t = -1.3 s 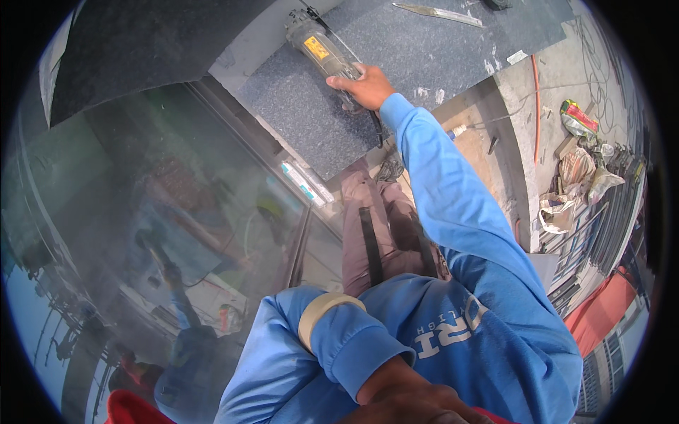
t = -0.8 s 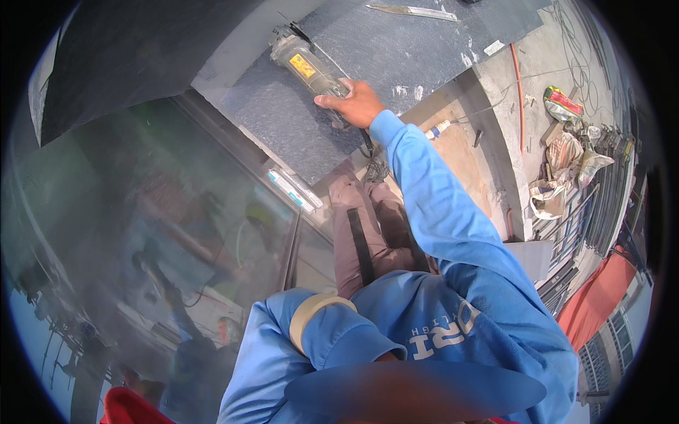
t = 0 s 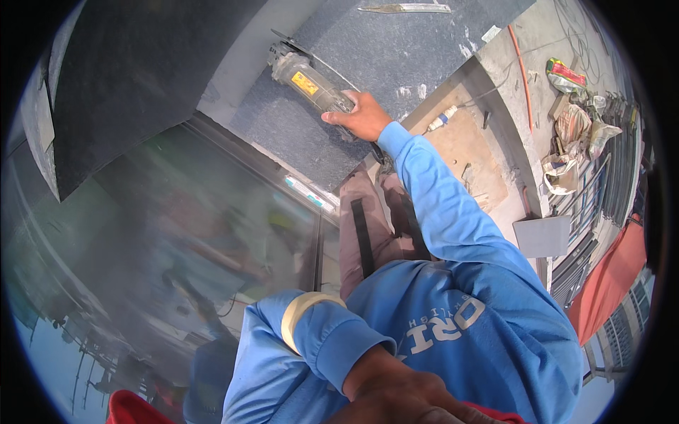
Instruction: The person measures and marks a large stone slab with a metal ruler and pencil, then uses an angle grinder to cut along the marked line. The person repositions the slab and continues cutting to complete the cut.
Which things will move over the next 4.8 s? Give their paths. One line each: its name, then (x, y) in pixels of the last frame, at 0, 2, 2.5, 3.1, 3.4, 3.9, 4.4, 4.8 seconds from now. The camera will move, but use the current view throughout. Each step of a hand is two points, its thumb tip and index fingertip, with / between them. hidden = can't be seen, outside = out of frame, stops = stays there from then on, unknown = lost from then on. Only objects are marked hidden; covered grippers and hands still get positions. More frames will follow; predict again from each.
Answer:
right hand: (323, 118)/(333, 106) (324, 122)/(335, 104) (329, 120)/(340, 102) (324, 107)/(331, 93) (331, 110)/(339, 94) (326, 107)/(334, 92) (335, 118)/(341, 104) (331, 116)/(339, 101)

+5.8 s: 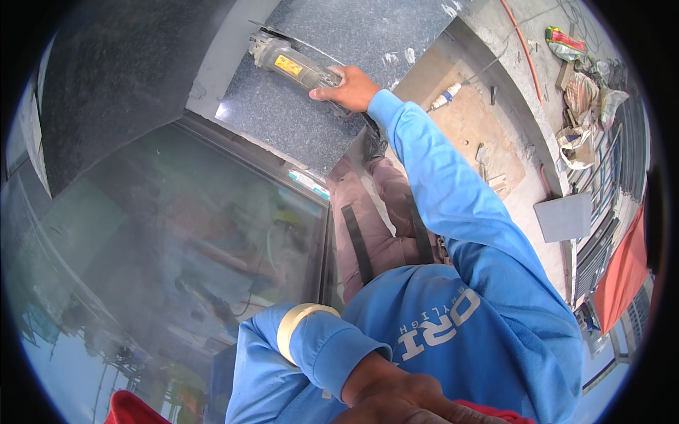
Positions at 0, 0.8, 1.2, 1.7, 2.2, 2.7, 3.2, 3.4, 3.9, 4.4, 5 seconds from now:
grey angle grinder with yellow label: (297, 70) (300, 73) (291, 65) (300, 75) (299, 73) (296, 71) (308, 80) (304, 78) (299, 74) (301, 74) (313, 85)
right hand: (310, 97)/(319, 79) (314, 104)/(325, 82) (304, 93)/(318, 73) (315, 106)/(326, 83) (312, 102)/(323, 83) (311, 99)/(322, 79) (323, 110)/(335, 89) (319, 107)/(327, 89) (313, 104)/(324, 84) (314, 103)/(327, 85) (329, 116)/(338, 94)

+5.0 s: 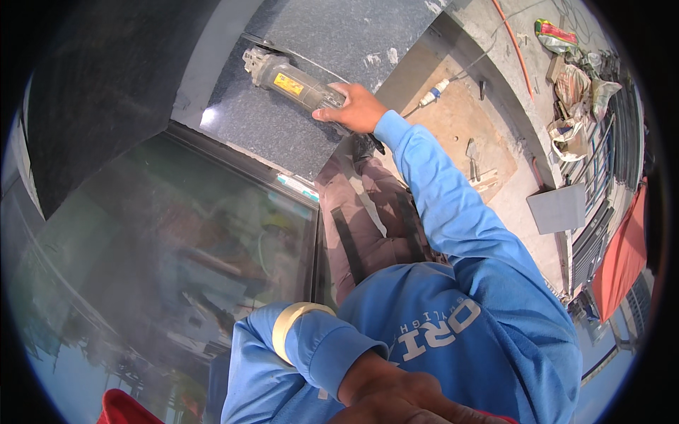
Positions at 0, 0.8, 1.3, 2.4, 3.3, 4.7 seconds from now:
grey angle grinder with yellow label: (296, 87) (299, 88) (283, 77) (302, 94) (303, 93) (300, 87)
right hand: (313, 118)/(322, 96) (315, 120)/(321, 101) (300, 108)/(308, 91) (317, 125)/(324, 105) (319, 123)/(325, 107) (315, 118)/(321, 98)

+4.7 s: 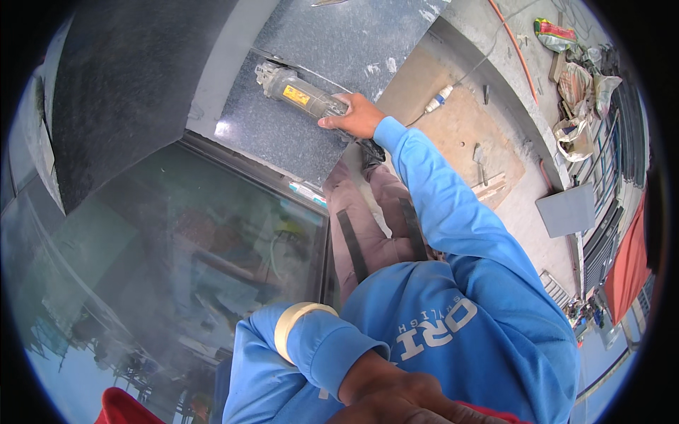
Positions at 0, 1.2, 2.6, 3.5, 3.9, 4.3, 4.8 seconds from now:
grey angle grinder with yellow label: (304, 98) (310, 98) (319, 99) (314, 97) (316, 98) (314, 97) (318, 101)
right hand: (319, 126)/(325, 107) (326, 125)/(330, 107) (335, 127)/(339, 110) (332, 123)/(336, 107) (333, 125)/(338, 108) stops

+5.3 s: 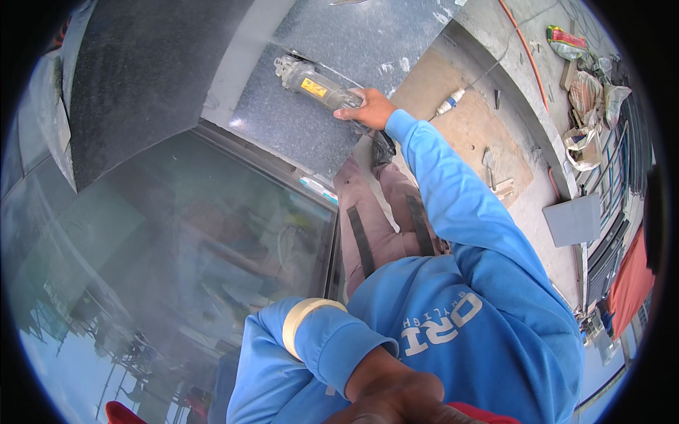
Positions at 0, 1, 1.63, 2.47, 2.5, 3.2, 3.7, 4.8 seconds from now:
grey angle grinder with yellow label: (320, 90) (324, 94) (319, 92) (319, 94) (320, 94) (323, 93) (338, 104) (331, 100)
right hand: (336, 116)/(341, 100) (339, 122)/(344, 103) (336, 119)/(343, 101) (337, 122)/(343, 103) (338, 121)/(343, 103) (340, 121)/(344, 104) (355, 134)/(358, 116) (348, 128)/(350, 109)

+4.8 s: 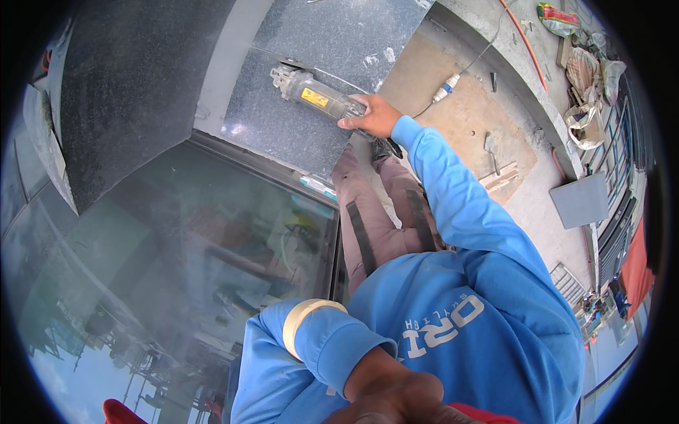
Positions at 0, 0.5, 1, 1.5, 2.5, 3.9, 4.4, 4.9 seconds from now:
grey angle grinder with yellow label: (320, 100) (322, 101) (314, 95) (331, 107) (326, 102) (333, 108) (326, 102) (334, 105)
right hand: (340, 126)/(341, 107) (340, 127)/(343, 106) (333, 121)/(337, 103) (350, 134)/(351, 115) (345, 130)/(346, 112) (351, 136)/(353, 116) (344, 129)/(345, 112) (352, 134)/(351, 115)

